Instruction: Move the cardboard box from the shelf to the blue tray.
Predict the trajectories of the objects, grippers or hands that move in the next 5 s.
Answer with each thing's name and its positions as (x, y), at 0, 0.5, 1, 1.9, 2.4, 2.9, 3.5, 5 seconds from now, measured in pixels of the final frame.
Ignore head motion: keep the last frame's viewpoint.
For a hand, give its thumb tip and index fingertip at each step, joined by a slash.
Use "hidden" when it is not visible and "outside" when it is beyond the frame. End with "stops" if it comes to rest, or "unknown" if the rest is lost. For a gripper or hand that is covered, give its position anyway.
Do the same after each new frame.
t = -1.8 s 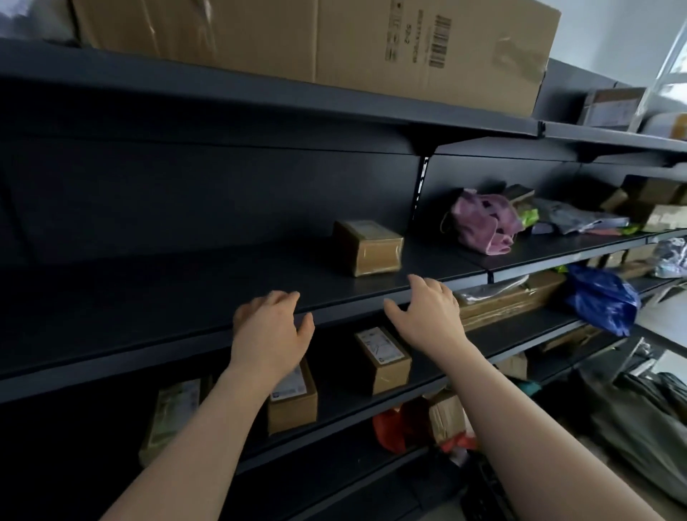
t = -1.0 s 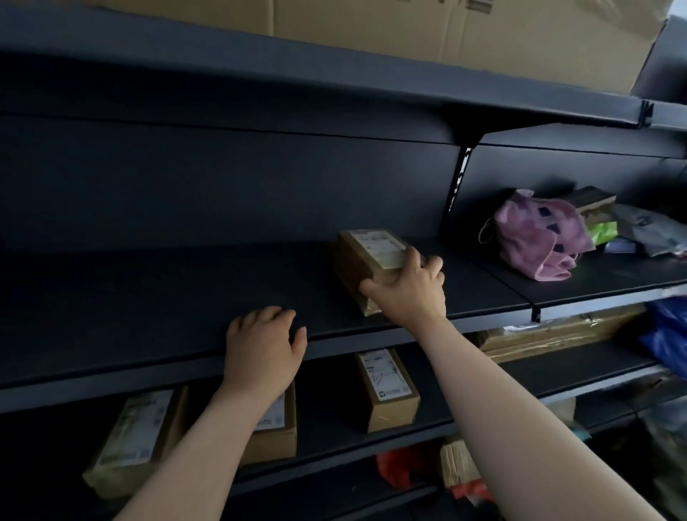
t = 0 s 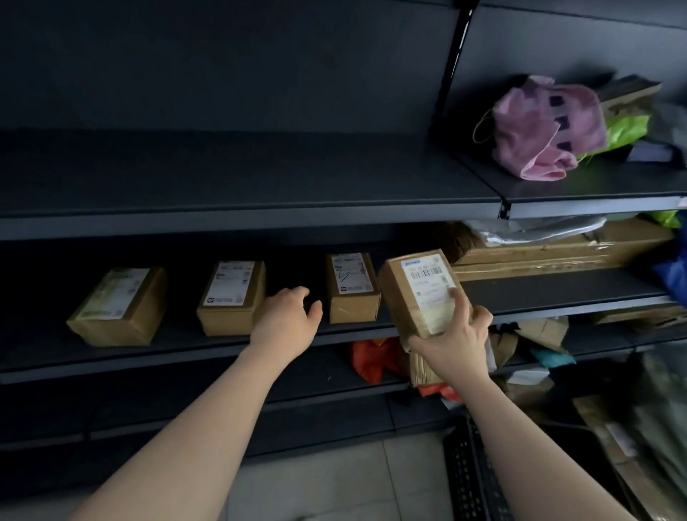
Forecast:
cardboard box with blue-marked pale label: (421, 294) (408, 288) (397, 298) (281, 332) outside hidden hidden hidden
cardboard box with scribbled white label: (352, 286) (352, 286) (347, 280) (175, 352) outside hidden hidden hidden
left hand: (319, 296)/(306, 283) (335, 282)/(322, 286) (336, 281)/(330, 285) (173, 385)/(142, 362) unknown
right hand: (409, 338)/(453, 288) (391, 317)/(434, 284) (402, 297)/(420, 293) (287, 362)/(297, 309) outside unknown

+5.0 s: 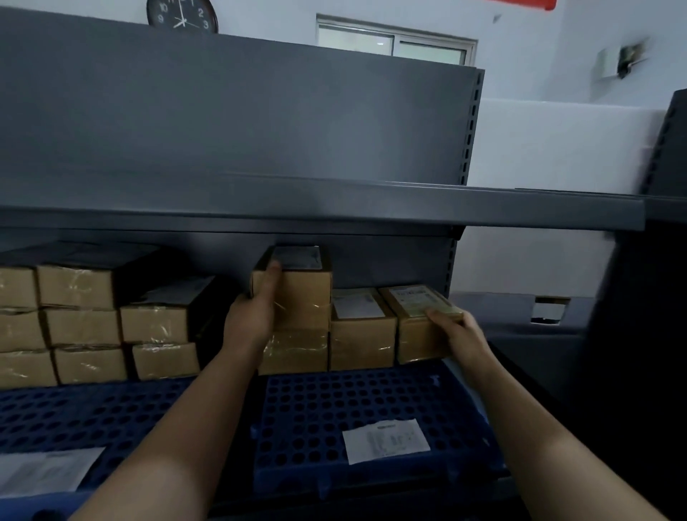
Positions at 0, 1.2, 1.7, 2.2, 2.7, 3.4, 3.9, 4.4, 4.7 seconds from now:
cardboard box with blue-marked pale label: (422, 321) (426, 336) stops
left hand: (277, 257)/(265, 285) (275, 284)/(272, 280) (270, 295)/(248, 280) (368, 421)/(357, 383) outside unknown
right hand: (426, 311)/(437, 308) (322, 303)/(323, 283) (334, 305)/(347, 284) (454, 449)/(458, 405) unknown

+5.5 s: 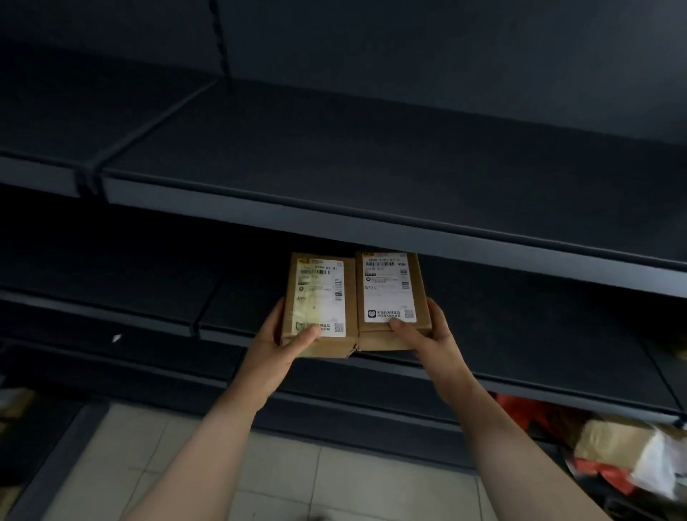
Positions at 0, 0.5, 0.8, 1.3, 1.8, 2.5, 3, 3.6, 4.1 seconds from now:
cardboard box with yellow-stained label: (320, 304) (62, 348) outside hidden hidden hidden hidden hidden hidden
cardboard box with clean white label: (391, 300) (195, 305) outside outside hidden outside outside outside outside
left hand: (324, 327)/(304, 295) (37, 379)/(29, 344) outside unknown
right hand: (390, 323)/(415, 294) (194, 332)/(223, 283) outside/(32, 275) outside unknown

